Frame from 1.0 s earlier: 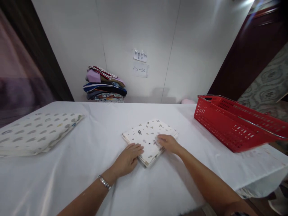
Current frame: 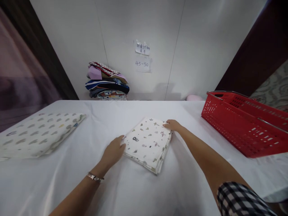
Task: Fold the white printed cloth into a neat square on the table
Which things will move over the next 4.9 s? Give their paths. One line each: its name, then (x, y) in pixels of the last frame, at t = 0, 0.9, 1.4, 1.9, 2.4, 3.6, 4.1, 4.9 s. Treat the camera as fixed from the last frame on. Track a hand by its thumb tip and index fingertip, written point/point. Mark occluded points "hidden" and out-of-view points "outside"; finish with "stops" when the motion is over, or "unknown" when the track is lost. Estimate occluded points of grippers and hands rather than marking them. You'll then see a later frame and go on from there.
folded white cloth with small prints: (148, 143) (150, 142) (147, 141) (138, 137) stops
left hand: (124, 143)/(124, 136) (136, 141)/(136, 135) (175, 153)/(171, 138) (130, 152)/(143, 148) (154, 157)/(154, 156) (159, 161)/(159, 158) (159, 161)/(160, 160) (149, 154)/(148, 156)
right hand: (163, 125)/(165, 123) (177, 127)/(175, 124) (174, 129)/(173, 123) (174, 146)/(169, 141) (163, 152)/(161, 150) (162, 154)/(161, 156) (160, 154)/(160, 153) (163, 154)/(162, 153)

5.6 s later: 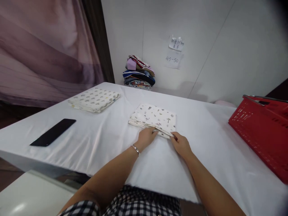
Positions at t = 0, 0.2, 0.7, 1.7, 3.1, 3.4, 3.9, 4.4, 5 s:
left hand: (157, 132)/(157, 131) (143, 125)/(144, 124) (129, 117)/(130, 124) (131, 120)/(130, 122) (145, 124)/(146, 124) (144, 125)/(147, 124) (145, 124)/(147, 125) (144, 124)/(145, 127) (137, 120)/(136, 124)
right hand: (172, 137)/(170, 135) (172, 137)/(170, 135) (172, 137)/(170, 135) (172, 138)/(171, 136) (160, 130)/(158, 129) (157, 129)/(155, 128) (158, 130)/(156, 129) (159, 131)/(156, 131) (162, 132)/(159, 134)

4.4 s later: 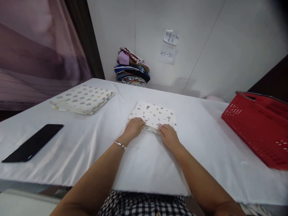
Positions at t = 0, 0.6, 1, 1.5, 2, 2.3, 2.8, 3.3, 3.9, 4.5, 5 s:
folded white cloth with small prints: (153, 118) (154, 117) (154, 118) (155, 120) (155, 120) (155, 121) (155, 121) (155, 121) (155, 121) (157, 121) (161, 125)
left hand: (145, 125)/(146, 127) (136, 120)/(135, 125) (131, 120)/(132, 120) (133, 125)/(133, 125) (133, 129)/(133, 128) (140, 123)/(141, 115) (150, 124)/(147, 118) (151, 123)/(147, 117) (147, 115)/(142, 110) (141, 114)/(135, 113) (149, 121)/(141, 115)
right hand: (160, 130)/(157, 130) (164, 131)/(161, 134) (171, 131)/(170, 135) (179, 130)/(177, 124) (165, 128)/(164, 123) (165, 129)/(164, 123) (164, 122)/(164, 117) (163, 117)/(165, 113) (163, 117)/(165, 112) (174, 124)/(179, 118) (176, 124)/(176, 117)

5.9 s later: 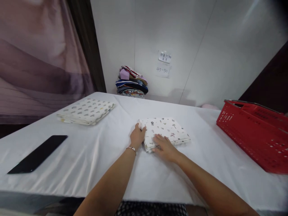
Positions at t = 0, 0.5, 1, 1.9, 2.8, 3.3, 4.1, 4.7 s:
folded white cloth with small prints: (163, 132) (163, 131) (163, 131) (162, 132) (162, 132) (162, 132) (169, 137) (171, 138)
left hand: (145, 127)/(139, 124) (140, 125)/(137, 123) (140, 122)/(142, 119) (147, 126)/(148, 122) (147, 126)/(147, 122) (148, 126)/(148, 122) (149, 137)/(150, 136) (153, 152)/(152, 154)
right hand: (153, 150)/(152, 137) (147, 129)/(148, 124) unknown

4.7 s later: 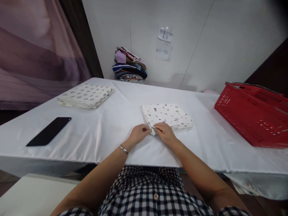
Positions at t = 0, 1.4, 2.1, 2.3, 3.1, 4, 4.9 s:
right hand: (156, 129)/(152, 129) (155, 130)/(151, 129) (157, 129)/(153, 127) (155, 133)/(152, 130) (158, 131)/(154, 131) (155, 135)/(153, 133) (155, 134)/(153, 134)

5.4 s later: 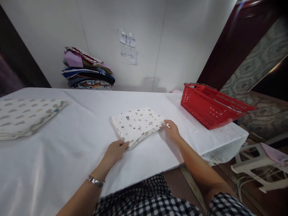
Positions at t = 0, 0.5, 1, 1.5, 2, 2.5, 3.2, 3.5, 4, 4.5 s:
left hand: (129, 142)/(124, 151) (130, 142)/(124, 149) (130, 142)/(125, 150) (131, 141)/(126, 150) (141, 132)/(140, 134) (144, 133)/(143, 137) (144, 134)/(142, 138) (144, 135)/(145, 136) (144, 136)/(145, 138) (143, 138)/(145, 138)

